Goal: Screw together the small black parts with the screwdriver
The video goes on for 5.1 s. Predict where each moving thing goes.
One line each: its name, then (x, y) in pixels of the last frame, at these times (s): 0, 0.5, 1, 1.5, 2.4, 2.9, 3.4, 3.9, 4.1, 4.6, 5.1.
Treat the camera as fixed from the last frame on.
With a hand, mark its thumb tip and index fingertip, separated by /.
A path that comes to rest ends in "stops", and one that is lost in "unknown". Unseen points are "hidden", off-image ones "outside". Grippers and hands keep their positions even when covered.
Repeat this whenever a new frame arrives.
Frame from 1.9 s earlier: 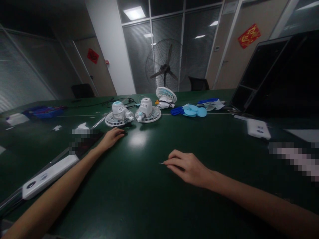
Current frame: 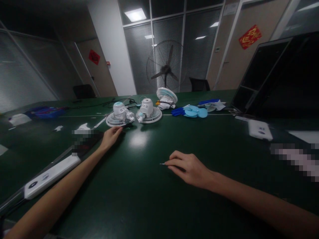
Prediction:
small screwdriver: (172, 165) (174, 164) (173, 164) (178, 154) (178, 155) (178, 156) (177, 157) (177, 158) (176, 162) (174, 166) (174, 163)
small black plastic housing: (120, 133) (152, 159) (157, 163) (158, 165) (124, 133) (125, 135) (126, 135) (139, 143) (154, 158) (155, 161) (157, 163)
small green circuit board: hidden (157, 160) (159, 159) (168, 162) hidden hidden hidden hidden hidden (158, 162) (157, 162)
left hand: (124, 131)/(123, 129) (156, 164)/(161, 151) (159, 169)/(165, 155) (161, 172)/(165, 166) (122, 132)/(125, 128) (124, 133)/(124, 131) (127, 133)/(128, 131) (139, 143)/(143, 137) (153, 159)/(159, 152) (157, 166)/(163, 151) (159, 169)/(165, 152)
right hand: (171, 168)/(165, 165) (171, 166)/(166, 163) (171, 167)/(164, 164) (176, 155)/(171, 152) (176, 157)/(170, 153) (175, 158)/(169, 154) (175, 158)/(169, 155) (174, 160)/(168, 157) (173, 164)/(166, 161) (172, 167)/(166, 165) (172, 165)/(165, 161)

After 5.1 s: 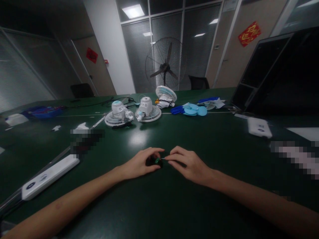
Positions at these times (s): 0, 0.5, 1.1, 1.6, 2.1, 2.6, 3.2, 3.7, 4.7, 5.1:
small black plastic housing: (157, 162) (155, 161) (138, 141) (128, 135) (128, 135) (128, 135) (136, 140) (154, 161) (157, 163) (157, 163)
small green circuit board: (157, 161) hidden hidden hidden hidden hidden (138, 139) (159, 161) (160, 163) (166, 166)
left hand: (159, 168)/(165, 151) (159, 169)/(159, 161) (139, 142)/(140, 140) (125, 138)/(124, 136) (119, 140)/(121, 137) (126, 133)/(126, 128) (136, 142)/(139, 133) (156, 166)/(161, 152) stops

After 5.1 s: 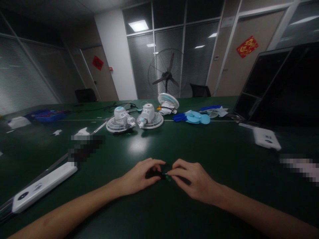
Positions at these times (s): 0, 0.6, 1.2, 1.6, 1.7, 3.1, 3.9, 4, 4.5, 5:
small screwdriver: (175, 176) (187, 163) (183, 166) (182, 167) (182, 166) (181, 168) (177, 175) stops
small black plastic housing: (159, 174) (162, 180) (123, 140) (122, 139) (119, 139) (119, 140) (157, 171) (158, 172) stops
small green circuit board: (168, 178) (168, 178) hidden hidden hidden hidden (159, 171) (160, 172) (158, 171) (157, 174)
left hand: (159, 180)/(165, 165) (161, 190)/(174, 173) (124, 141)/(128, 139) (122, 138)/(125, 136) (118, 137)/(122, 134) (121, 140)/(121, 140) (159, 177)/(165, 162) (160, 179)/(166, 163) (162, 182)/(167, 163) (162, 181)/(160, 173)
right hand: (176, 178)/(168, 175) (184, 164)/(178, 163) (183, 166)/(176, 166) (182, 168)/(175, 167) (182, 168)/(175, 168) (181, 170)/(174, 169) (175, 177)/(168, 175) (174, 177)/(168, 175) (174, 177)/(167, 173) (175, 175)/(168, 173)

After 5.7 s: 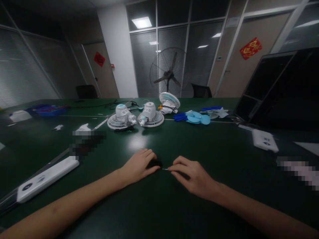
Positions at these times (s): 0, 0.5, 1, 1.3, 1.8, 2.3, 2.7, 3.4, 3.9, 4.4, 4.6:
small black plastic housing: (157, 164) (131, 138) (128, 137) (128, 137) (129, 137) (139, 146) (157, 169) (159, 171) (160, 173) (162, 175) (152, 160)
left hand: (159, 168)/(156, 163) (132, 140)/(132, 139) (122, 142)/(122, 140) (123, 141)/(122, 140) (129, 137)/(127, 136) (140, 147)/(140, 146) (160, 174)/(162, 170) (163, 179)/(164, 174) (163, 180)/(164, 174) (160, 181)/(164, 176) (149, 161)/(153, 160)

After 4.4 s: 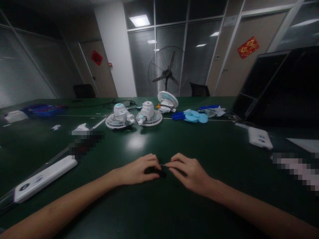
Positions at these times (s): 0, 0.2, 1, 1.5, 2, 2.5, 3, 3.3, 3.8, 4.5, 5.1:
small black plastic housing: (159, 173) (150, 159) (126, 137) (126, 136) (126, 137) (152, 161) (156, 168) (158, 170) (158, 171) (123, 136) (123, 136)
small green circuit board: hidden hidden hidden hidden hidden (156, 162) (159, 168) (157, 169) hidden hidden hidden
left hand: (158, 179)/(162, 174) (147, 159)/(151, 158) (119, 141)/(120, 139) (124, 136)/(123, 135) (125, 136)/(124, 134) (153, 164)/(154, 161) (157, 173)/(159, 169) (159, 176)/(161, 171) (156, 174)/(159, 171) (121, 139)/(121, 136) (122, 134)/(121, 134)

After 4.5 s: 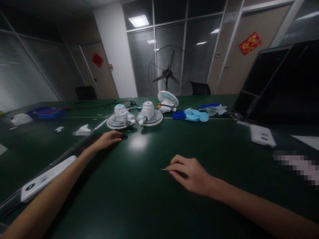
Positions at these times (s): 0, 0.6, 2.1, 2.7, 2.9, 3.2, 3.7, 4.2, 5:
small black plastic housing: (124, 136) (124, 136) (156, 169) (158, 170) (148, 153) (123, 136) (121, 137) (122, 136) (154, 167)
left hand: (122, 140)/(122, 136) (123, 135)/(122, 134) (159, 174)/(162, 170) (158, 175)/(161, 170) (146, 156)/(150, 154) (126, 138)/(126, 136) (117, 140)/(117, 139) (123, 134)/(121, 134) (159, 173)/(160, 169)

